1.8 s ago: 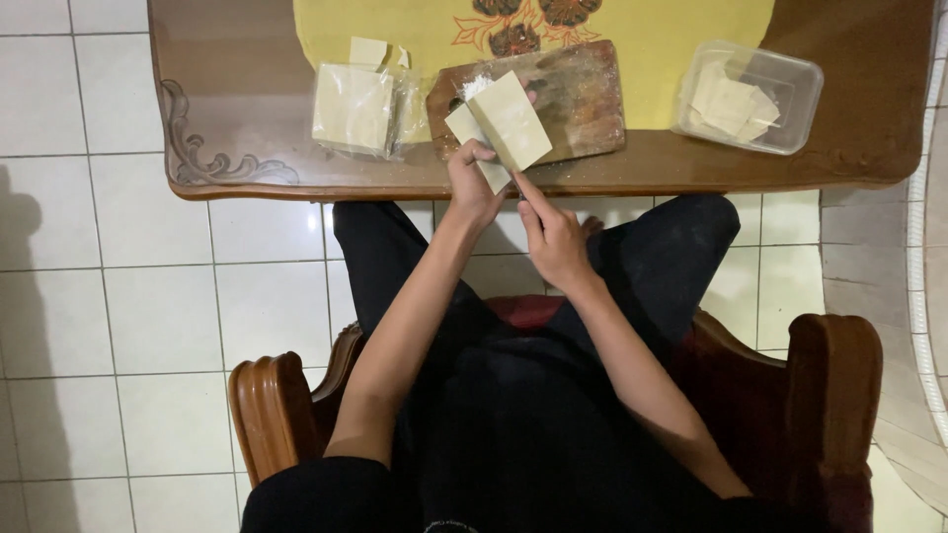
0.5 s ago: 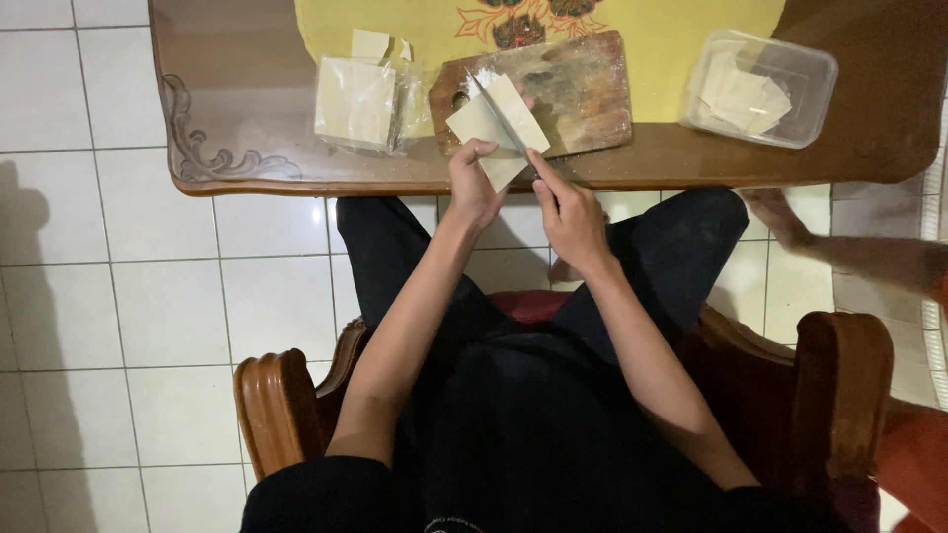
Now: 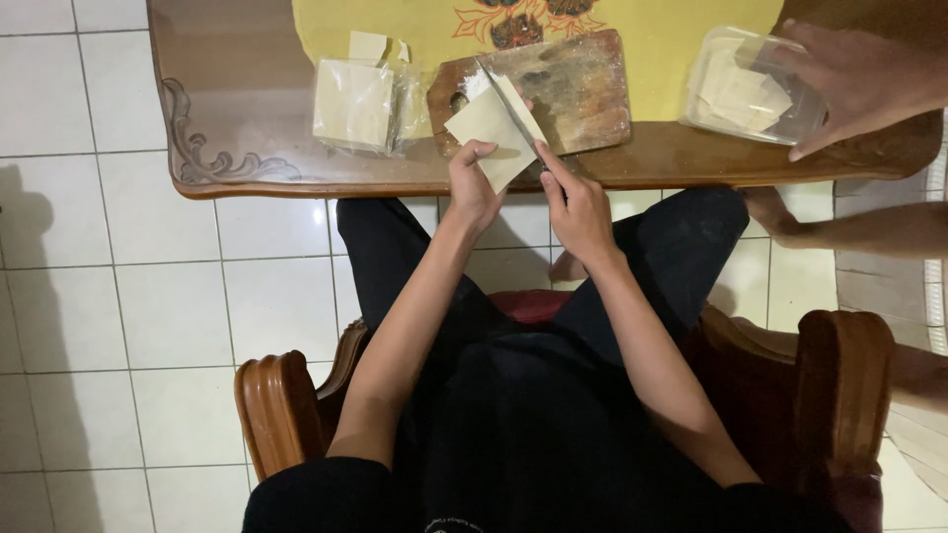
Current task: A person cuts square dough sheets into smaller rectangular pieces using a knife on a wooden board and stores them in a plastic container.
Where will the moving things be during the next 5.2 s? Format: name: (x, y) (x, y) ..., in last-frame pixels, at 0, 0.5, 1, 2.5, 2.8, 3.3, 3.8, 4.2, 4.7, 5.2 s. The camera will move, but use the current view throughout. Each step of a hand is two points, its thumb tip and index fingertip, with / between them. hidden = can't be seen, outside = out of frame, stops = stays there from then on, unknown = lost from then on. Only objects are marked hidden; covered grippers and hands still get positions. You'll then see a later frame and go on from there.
left hand: (497, 138)/(503, 114) (498, 142)/(502, 116) (501, 139)/(509, 114) (498, 129)/(513, 101) (501, 131)/(514, 103) (500, 138)/(510, 113) (500, 145)/(508, 122) (499, 144)/(507, 123) (502, 139)/(514, 118) (507, 134)/(513, 97)

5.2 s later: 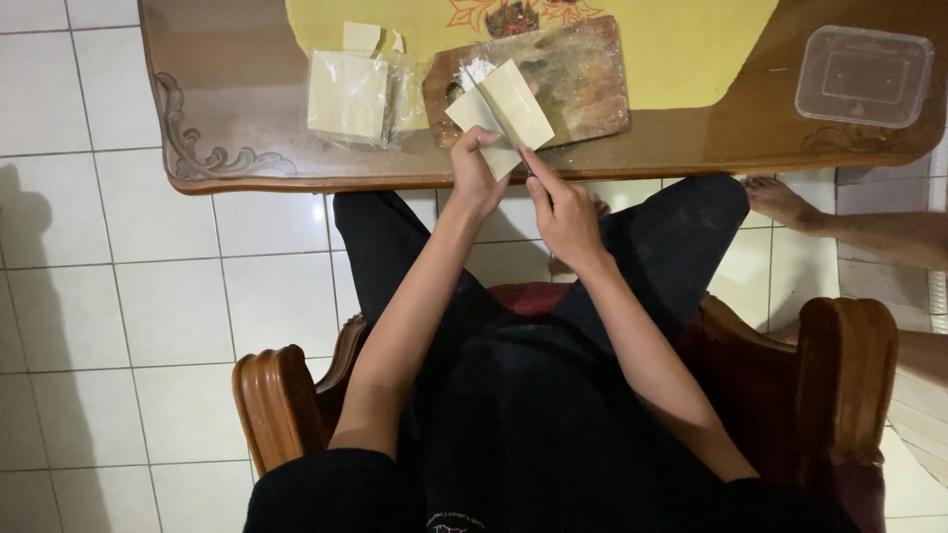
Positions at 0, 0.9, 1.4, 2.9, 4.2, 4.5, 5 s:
black-handled knife: (507, 129) (513, 124) (520, 121) (557, 107) (509, 140) (511, 139) (516, 134)
left hand: (503, 127)/(509, 89) (495, 127)/(502, 100) (493, 135)/(499, 114) (496, 138)/(497, 118) (492, 118)/(503, 91) stops
right hand: (535, 180)/(520, 150) (538, 171)/(525, 142) (545, 163)/(531, 135) (567, 153)/(555, 121) (535, 190)/(520, 160) (537, 188)/(524, 159) (541, 182)/(527, 152)

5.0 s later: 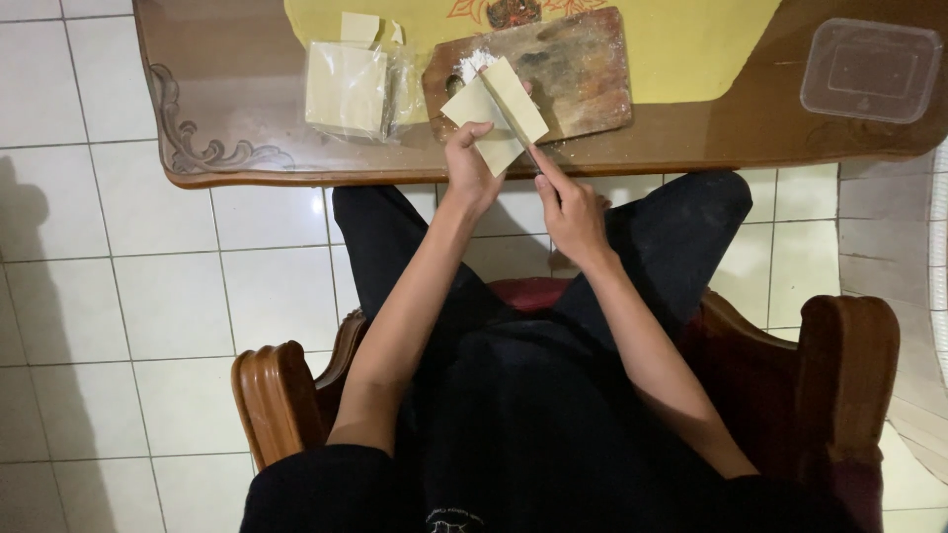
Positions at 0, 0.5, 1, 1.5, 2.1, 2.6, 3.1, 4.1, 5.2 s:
black-handled knife: (517, 129) (518, 125) (522, 121) (528, 116) (550, 101) (524, 121) (513, 131) (543, 116) (524, 127)
left hand: (494, 112)/(503, 85) (494, 119)/(502, 89) (492, 116)/(498, 88) (491, 127)/(497, 104) (498, 124)/(495, 94) (497, 120)/(500, 88) (505, 115)/(514, 80) (506, 124)/(509, 101) (511, 127)/(517, 101)
right hand: (542, 178)/(528, 148) (546, 173)/(532, 145) (551, 167)/(537, 139) (553, 160)/(540, 131) (570, 155)/(560, 123) (553, 174)/(539, 142) (543, 179)/(528, 150) (565, 161)/(552, 130) (545, 169)/(533, 138)

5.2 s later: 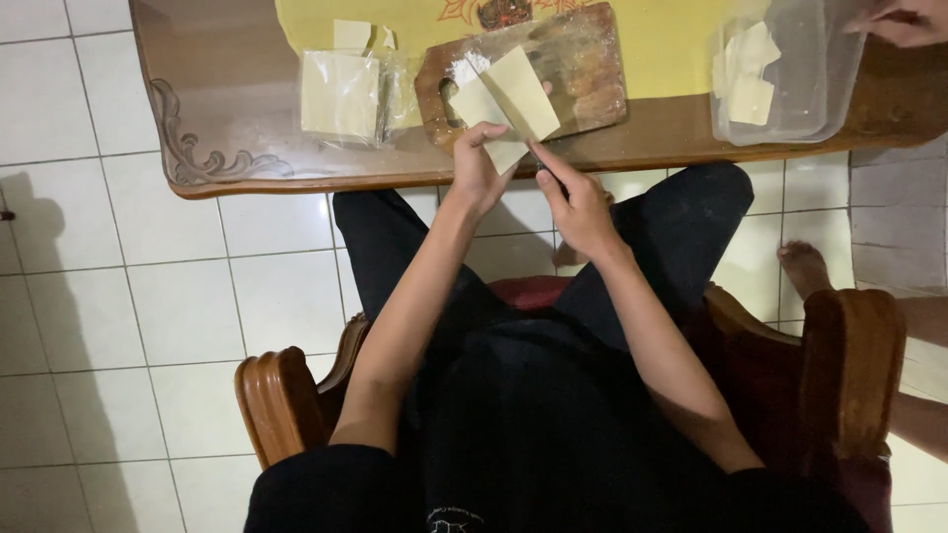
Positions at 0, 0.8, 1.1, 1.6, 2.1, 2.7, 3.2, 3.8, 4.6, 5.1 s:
stack of square dough sheets: (504, 108) (498, 111) (499, 113) (499, 115) (503, 115) (504, 120) (503, 125) (500, 126) (497, 125) (509, 128)
black-handled knife: (517, 126) (532, 119) (538, 111) (561, 100) (507, 123) (511, 127) (510, 121) (521, 117) (565, 97) (556, 96)
left hand: (507, 125)/(513, 99) (498, 127)/(503, 107) (500, 122)/(503, 103) (499, 113)/(502, 94) (509, 137)/(513, 116) (506, 132)/(513, 101) (500, 141)/(507, 116) (501, 136)/(502, 114) (494, 128)/(494, 106) (506, 126)/(511, 108)
right hand: (540, 168)/(527, 137) (556, 159)/(542, 130) (561, 154)/(548, 123) (577, 141)/(569, 108) (538, 168)/(522, 144) (535, 167)/(520, 139) (538, 163)/(523, 135) (547, 162)/(536, 133) (582, 140)/(575, 111) (547, 156)/(564, 119)

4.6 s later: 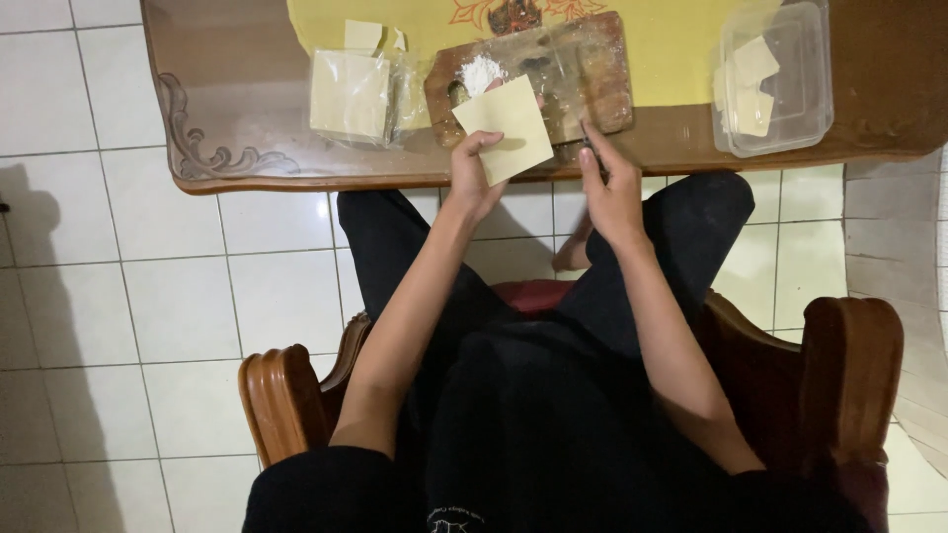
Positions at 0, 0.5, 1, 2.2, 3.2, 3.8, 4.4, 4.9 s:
stack of square dough sheets: (504, 129) (515, 133) (524, 137) (523, 146) (506, 123) (500, 102) (504, 100) (504, 93)
black-handled knife: (573, 104) (564, 103) (578, 98) (613, 96) (520, 150) (545, 84) (512, 109) (513, 88)
left hand: (501, 132)/(501, 110) (513, 130)/(517, 113) (517, 139)/(528, 125) (517, 150)/(525, 124) (498, 114)/(520, 76) (492, 110)/(511, 79) (498, 99)/(516, 71) (493, 104)/(509, 79)
right hand: (588, 146)/(582, 117) (553, 161)/(571, 125) (560, 160)/(583, 125) (566, 158)/(611, 124) (540, 185)/(528, 156) (559, 121)/(547, 84) (533, 141)/(518, 111) (533, 125)/(521, 95)

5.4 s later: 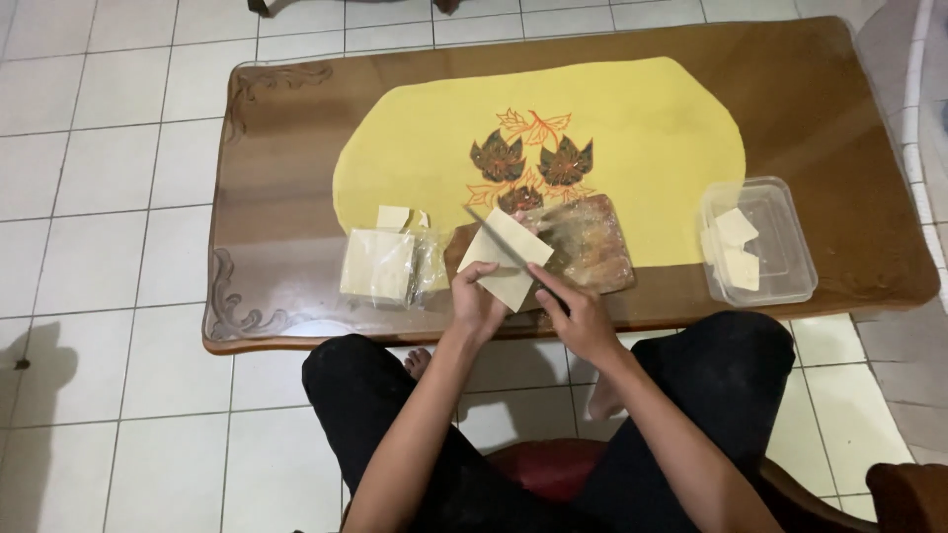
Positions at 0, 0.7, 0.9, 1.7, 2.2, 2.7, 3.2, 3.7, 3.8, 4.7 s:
black-handled knife: (515, 256) (532, 255) (521, 256) (548, 251) (515, 262) (557, 249) (557, 248) (579, 217) (563, 227) (509, 268)
left hand: (494, 262)/(508, 244) (496, 259)/(510, 239) (496, 259)/(509, 241) (507, 266)/(518, 247) (501, 253)/(516, 233) (498, 264)/(508, 244) (490, 260)/(505, 237) (495, 241)/(528, 217) (474, 239)/(510, 214) (493, 271)/(514, 213)
right hand: (540, 293)/(526, 268) (544, 287)/(531, 260) (541, 290)/(527, 263) (559, 277)/(548, 253) (537, 295)/(524, 270) (565, 277)/(554, 251) (563, 274)/(555, 249) (558, 277)/(581, 242) (544, 286)/(572, 248) (535, 302)/(520, 282)

